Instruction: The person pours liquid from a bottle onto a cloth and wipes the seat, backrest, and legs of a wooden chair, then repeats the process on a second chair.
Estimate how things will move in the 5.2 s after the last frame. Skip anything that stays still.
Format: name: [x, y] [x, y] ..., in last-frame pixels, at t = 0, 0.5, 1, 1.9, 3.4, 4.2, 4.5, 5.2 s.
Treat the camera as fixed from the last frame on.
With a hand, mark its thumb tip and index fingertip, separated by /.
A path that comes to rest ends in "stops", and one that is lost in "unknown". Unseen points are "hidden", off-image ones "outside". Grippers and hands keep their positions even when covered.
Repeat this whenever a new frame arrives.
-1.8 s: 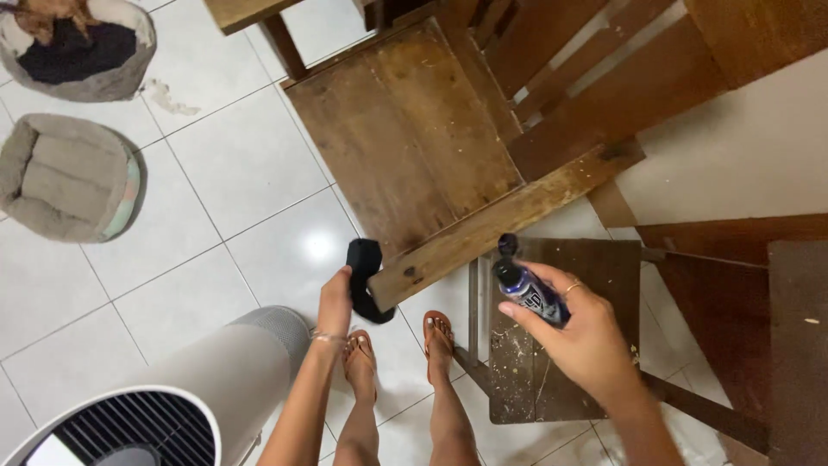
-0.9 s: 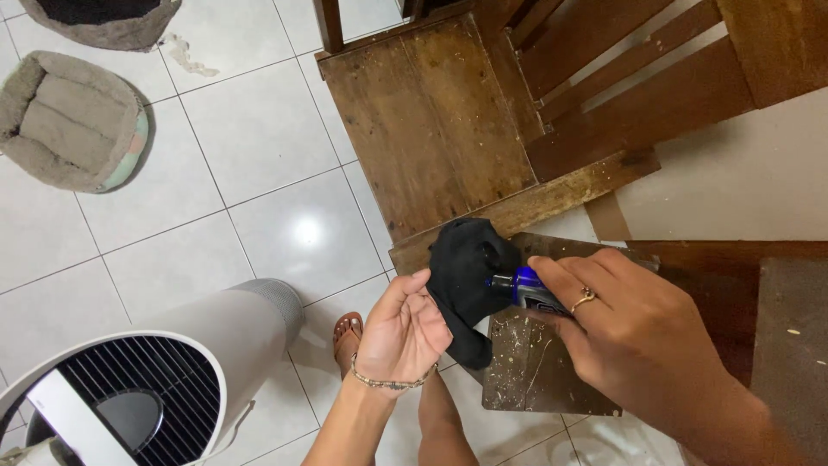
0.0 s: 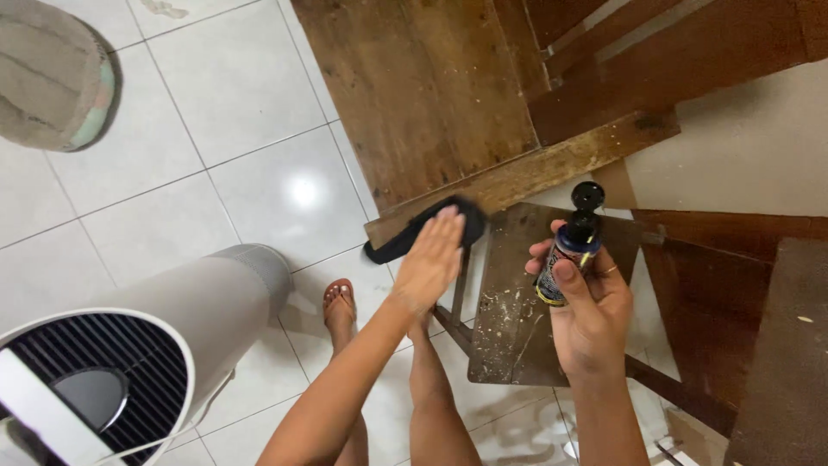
black cloth: [424, 228] [364, 240] [479, 167] [516, 160] [393, 219] [463, 194] [550, 153] [607, 153]
small blue bottle with black flip cap: [569, 259] [651, 248] [678, 233] [700, 237] [704, 235] [713, 252] [661, 290] [494, 289]
left hand: [455, 247]/[456, 215] [385, 266]/[396, 232] [504, 195]/[517, 159] [535, 198]/[557, 157] [402, 257]/[426, 223] [456, 248]/[483, 235] [536, 208]/[556, 195] [565, 185]/[601, 166]
right hand: [563, 266]/[563, 230] [649, 253]/[651, 220] [676, 238]/[673, 209] [699, 243]/[689, 219] [699, 238]/[696, 213] [708, 252]/[710, 238] [665, 278]/[666, 278] [487, 276]/[510, 287]

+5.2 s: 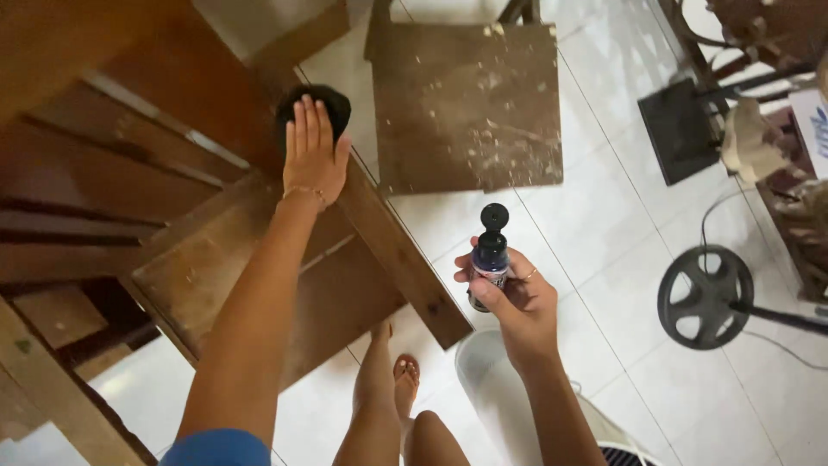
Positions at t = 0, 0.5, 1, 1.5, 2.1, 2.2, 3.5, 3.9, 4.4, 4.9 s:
black cloth: [313, 114] [432, 301] [451, 334] [409, 291] [339, 199] [333, 221] [317, 188] [331, 205] [326, 204] [373, 233]
small blue bottle with black flip cap: [488, 269] [538, 382] [542, 407] [529, 385] [446, 331] [447, 330] [391, 349] [406, 355] [410, 365] [420, 366]
left hand: [357, 152]/[328, 114] [449, 336]/[451, 298] [432, 327]/[440, 305] [376, 262]/[393, 249] [303, 192]/[329, 184] [290, 216]/[313, 208] [367, 227]/[345, 189] [381, 231]/[360, 198] [379, 237]/[363, 203] [409, 282]/[397, 247]
right hand: [479, 284]/[482, 246] [525, 390]/[531, 354] [534, 416]/[536, 380] [520, 391]/[526, 358] [434, 342]/[447, 306] [433, 340]/[447, 305] [376, 363]/[391, 338] [390, 367]/[405, 342] [395, 377]/[410, 353] [403, 377]/[419, 353]

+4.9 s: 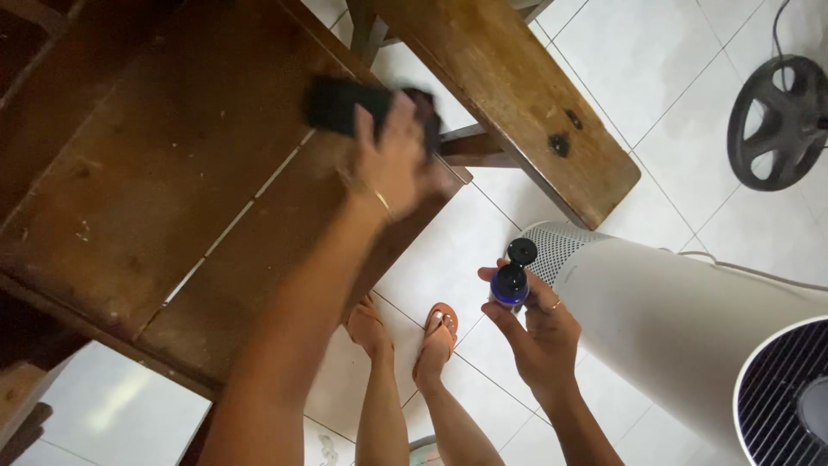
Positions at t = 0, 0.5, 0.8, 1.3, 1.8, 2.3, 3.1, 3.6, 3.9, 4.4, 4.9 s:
black cloth: [369, 111] [410, 182] [427, 171] [398, 190] [421, 179] [418, 174] [421, 172] [401, 161] [382, 149] [422, 178] [416, 131]
small blue bottle with black flip cap: [510, 287] [529, 327] [537, 341] [556, 349] [547, 342] [533, 341] [544, 322] [542, 338] [558, 342] [580, 350] [599, 348]
left hand: [444, 174]/[411, 128] [474, 242]/[456, 190] [487, 214]/[475, 165] [443, 233]/[443, 186] [456, 232]/[463, 193] [457, 218]/[457, 176] [469, 196]/[454, 175] [429, 193]/[430, 167] [437, 181]/[423, 143] [471, 202]/[463, 173] [445, 180]/[437, 143]
right hand: [486, 312]/[504, 269] [506, 350]/[523, 307] [515, 359]/[533, 317] [532, 370]/[553, 329] [522, 364]/[544, 321] [510, 364]/[531, 319] [517, 344]/[538, 304] [518, 356]/[536, 314] [533, 361]/[552, 320] [550, 369]/[570, 326] [568, 361]/[591, 322]

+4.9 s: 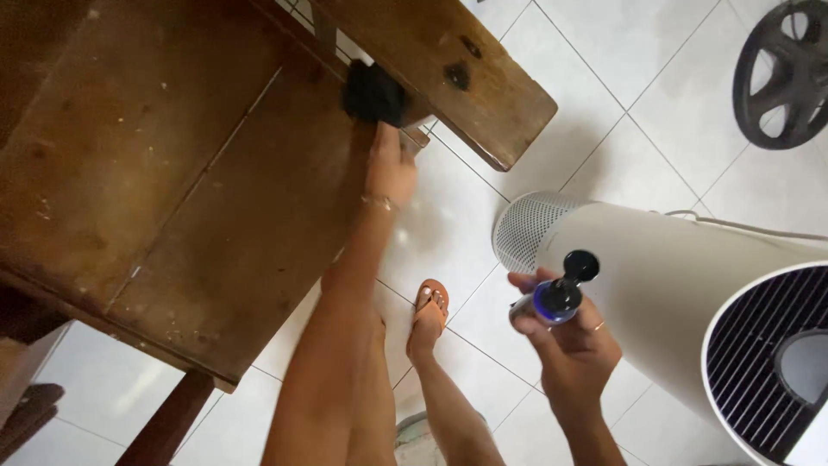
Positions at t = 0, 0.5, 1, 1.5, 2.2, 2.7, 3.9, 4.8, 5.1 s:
black cloth: [373, 95] [386, 111] [458, 131] [423, 124] [387, 149] [393, 162] [355, 165] [379, 139] [362, 161]
small blue bottle with black flip cap: [549, 303] [565, 309] [628, 278] [693, 288] [744, 70] [677, 86] [670, 67] outside outside
left hand: [407, 145]/[395, 106] [406, 161]/[394, 97] [519, 219]/[493, 132] [447, 214]/[492, 158] [387, 136]/[340, 142] [395, 146]/[361, 153] [369, 186]/[365, 195] [472, 149]/[456, 154] [400, 77]/[369, 80]
right hand: [517, 317]/[540, 277] [530, 325]/[558, 278] [591, 295]/[625, 245] [653, 297]/[691, 252] [713, 88]/[751, 43] [650, 97]/[682, 64] [644, 78]/[674, 46] outside outside

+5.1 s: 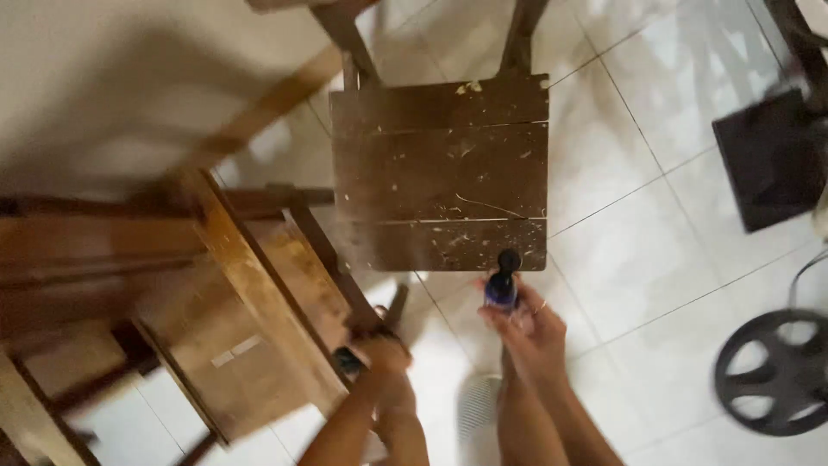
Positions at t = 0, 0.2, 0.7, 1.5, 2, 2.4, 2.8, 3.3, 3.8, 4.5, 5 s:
black cloth: [352, 356] [312, 277] [304, 238] [296, 254] [269, 212] [263, 216] [307, 220] [255, 223] [303, 213] [287, 208] [353, 299]
small blue bottle with black flip cap: [501, 293] [530, 245] [512, 223] [479, 182] [461, 195] [426, 160] [429, 176] [391, 184] [378, 173] [396, 176] [430, 237]
left hand: [396, 311]/[382, 299] [329, 276]/[298, 274] [322, 245]/[296, 221] [275, 273]/[279, 266] [275, 227]/[253, 204] [294, 225]/[280, 208] [318, 239]/[309, 215] [282, 256]/[280, 225] [312, 238]/[310, 215] [307, 228]/[302, 209] [337, 322]/[349, 298]
right hand: [488, 309]/[498, 277] [518, 268]/[520, 232] [500, 238]/[501, 203] [472, 205]/[467, 165] [453, 216]/[449, 174] [417, 186]/[418, 141] [419, 200]/[416, 164] [388, 204]/[380, 176] [376, 192]/[368, 169] [394, 202]/[390, 167] [430, 267]/[413, 237]

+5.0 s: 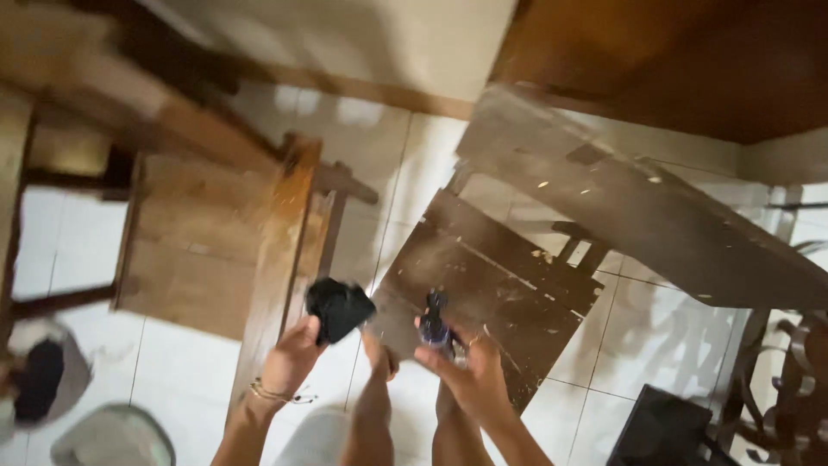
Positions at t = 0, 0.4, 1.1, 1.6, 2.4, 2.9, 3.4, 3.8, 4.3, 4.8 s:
black cloth: [339, 308] [243, 282] [189, 225] [258, 238] [242, 265] [218, 276] [204, 260] [210, 257] [206, 266] [251, 291]
small blue bottle with black flip cap: [436, 334] [386, 309] [234, 295] [233, 334] [238, 325] [211, 296] [220, 316] [219, 319] [234, 326] [236, 349]
left hand: [317, 317]/[335, 303] [207, 320]/[239, 289] [172, 233]/[180, 214] [266, 277]/[281, 255] [245, 304]/[258, 279] [230, 297]/[235, 281] [200, 264]/[206, 262] [203, 262]/[210, 263] [206, 269]/[211, 266] [250, 319]/[266, 298]
right hand: [420, 354]/[425, 322] [371, 333]/[381, 289] [215, 306]/[243, 277] [213, 345]/[243, 321] [222, 326]/[243, 319] [195, 296]/[223, 289] [209, 321]/[228, 313] [208, 323]/[227, 315] [219, 327]/[243, 323] [224, 346]/[241, 343]

